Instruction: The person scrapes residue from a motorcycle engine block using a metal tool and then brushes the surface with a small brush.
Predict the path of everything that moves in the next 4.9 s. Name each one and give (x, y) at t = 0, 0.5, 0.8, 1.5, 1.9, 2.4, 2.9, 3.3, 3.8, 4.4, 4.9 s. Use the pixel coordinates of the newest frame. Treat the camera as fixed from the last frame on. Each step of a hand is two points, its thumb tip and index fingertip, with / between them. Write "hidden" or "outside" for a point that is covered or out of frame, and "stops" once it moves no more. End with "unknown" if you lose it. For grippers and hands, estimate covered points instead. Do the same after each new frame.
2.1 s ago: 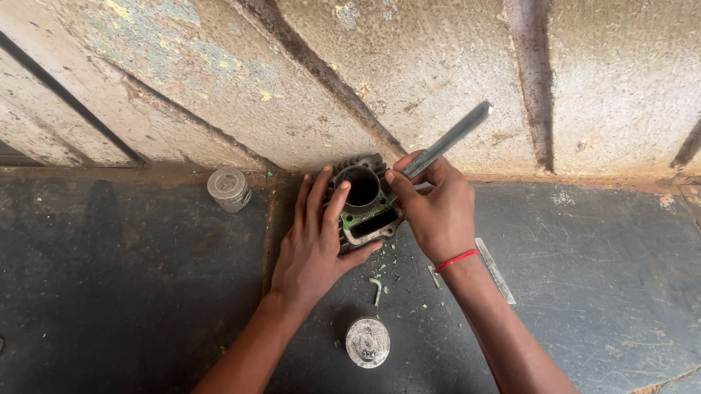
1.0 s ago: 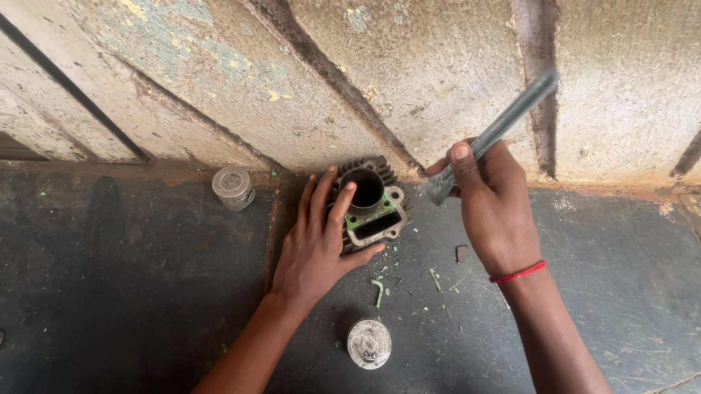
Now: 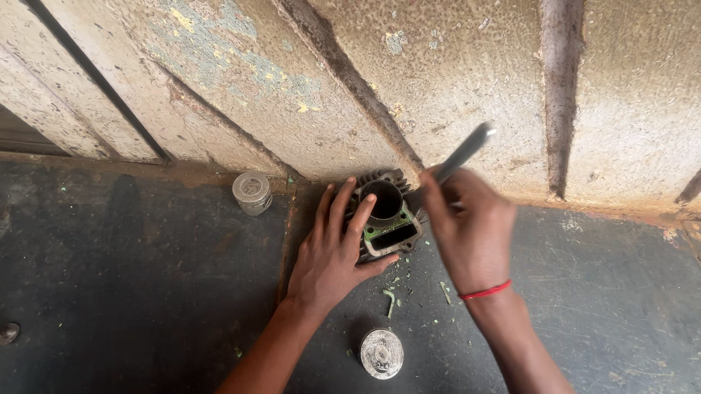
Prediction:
flat metal scraper chisel: (448, 166) (476, 153) (467, 157) (443, 163) (434, 165) (435, 167) (441, 175) (456, 168) (470, 175) (440, 187) (440, 183)
right hand: (425, 177)/(428, 181) (448, 168)/(449, 168) (439, 173)/(440, 176) (433, 179)/(430, 180) (426, 180)/(422, 180) (432, 181)/(435, 186) (434, 186)/(426, 186) (450, 186)/(440, 184) (451, 191)/(445, 191) (432, 193)/(428, 197) (431, 191)/(427, 194)

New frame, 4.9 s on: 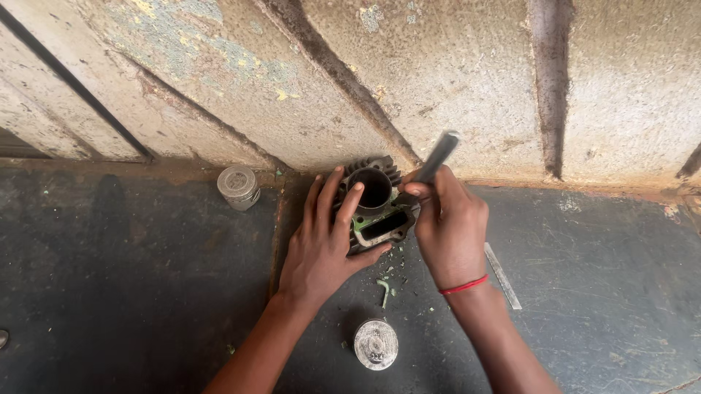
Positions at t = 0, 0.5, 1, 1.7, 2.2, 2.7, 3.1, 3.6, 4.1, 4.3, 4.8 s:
flat metal scraper chisel: (428, 169) (428, 169) (427, 168) (434, 169) (448, 161) (453, 156) (461, 149) (455, 151) (458, 153) (446, 157) (458, 159)
right hand: (419, 177)/(415, 181) (421, 182)/(414, 178) (421, 176)/(415, 175) (421, 178)/(417, 176) (426, 171)/(419, 170) (424, 170)/(426, 170) (431, 169)/(432, 177) (427, 170)/(430, 180) (430, 174)/(434, 185) (419, 175)/(425, 182) (426, 171)/(427, 177)

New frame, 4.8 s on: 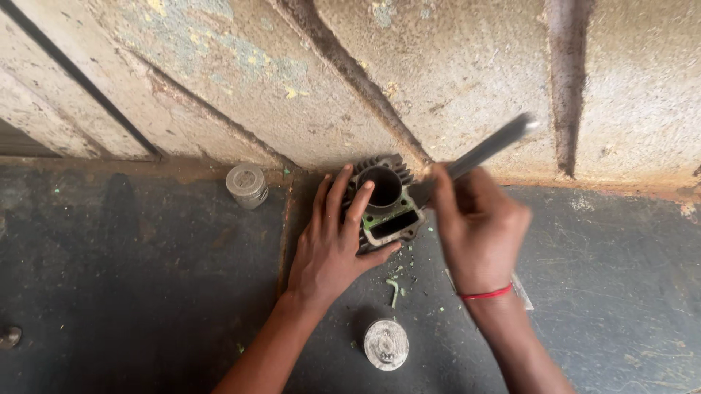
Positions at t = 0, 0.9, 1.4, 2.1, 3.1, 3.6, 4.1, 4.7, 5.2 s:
flat metal scraper chisel: (472, 159) (460, 188) (465, 213) (474, 209) (460, 160) (463, 165) (468, 164) (447, 171) (449, 169)
right hand: (438, 171)/(439, 177) (425, 186)/(431, 179) (429, 198)/(438, 193) (435, 194)/(441, 192) (429, 178)/(432, 178) (431, 178)/(429, 179) (436, 181)/(436, 189) (415, 178)/(419, 177) (415, 173)/(419, 178)

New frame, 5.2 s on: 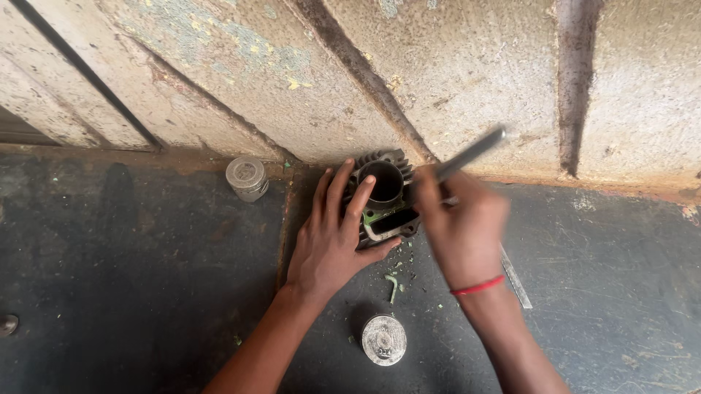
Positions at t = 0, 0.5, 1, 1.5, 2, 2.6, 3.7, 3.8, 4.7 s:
flat metal scraper chisel: (453, 165) (452, 162) (456, 165) (457, 159) (462, 152) (461, 155) (459, 136) (444, 132) (449, 143)
right hand: (419, 169)/(423, 174) (421, 172)/(428, 186) (423, 175)/(426, 179) (427, 170)/(432, 179) (432, 168)/(436, 177) (437, 166)/(442, 174) (439, 161)/(442, 156) (428, 160)/(433, 156) (422, 168)/(426, 164)

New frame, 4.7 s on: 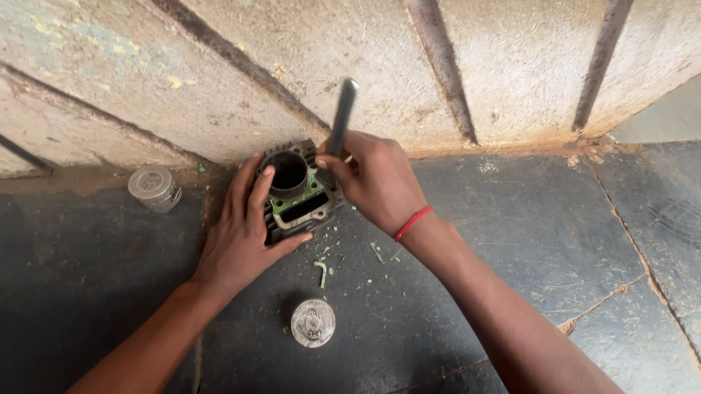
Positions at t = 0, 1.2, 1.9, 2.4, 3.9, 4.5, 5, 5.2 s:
flat metal scraper chisel: (337, 132) (354, 136) (561, 41) (404, 82) (427, 93) (367, 217) (305, 262) (302, 259)
left hand: (305, 242)/(266, 172) (305, 247)/(260, 163) stops
right hand: (315, 158)/(321, 154) (333, 162)/(340, 160) (539, 32)/(537, 43) (375, 114)/(381, 117) (401, 117)/(405, 123) (373, 257)/(360, 253) (311, 304)/(307, 299) (312, 300)/(308, 296)

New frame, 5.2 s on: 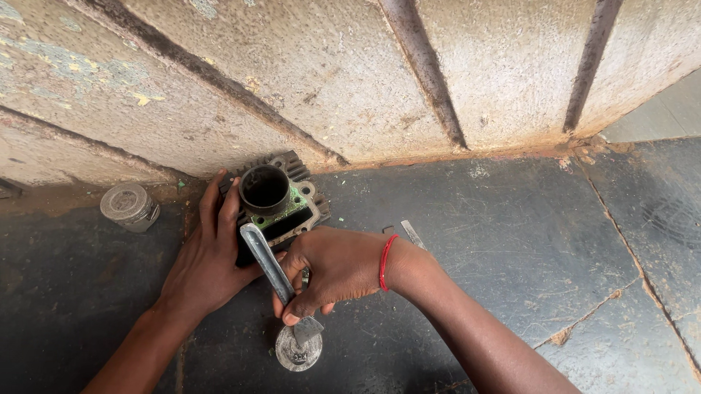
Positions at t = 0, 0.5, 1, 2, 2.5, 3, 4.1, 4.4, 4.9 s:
flat metal scraper chisel: (277, 280) (370, 114) (342, 139) (461, 93) (375, 123) (346, 133) (312, 133) (302, 129) (304, 121)
left hand: (278, 264)/(234, 176) (284, 260)/(235, 179) (286, 259)/(237, 178) (287, 259)/(238, 178) (287, 263)/(240, 180) (288, 263)/(240, 179) (288, 266)/(241, 185) (289, 263)/(242, 187) (300, 255)/(238, 186)
right hand: (288, 325)/(285, 320) (335, 152)/(335, 152) (314, 160)/(323, 164) (431, 118)/(442, 125) (346, 144)/(354, 150) (321, 160)/(331, 168) (299, 172)/(302, 165) (291, 165)/(294, 159) (295, 164)/(298, 163)

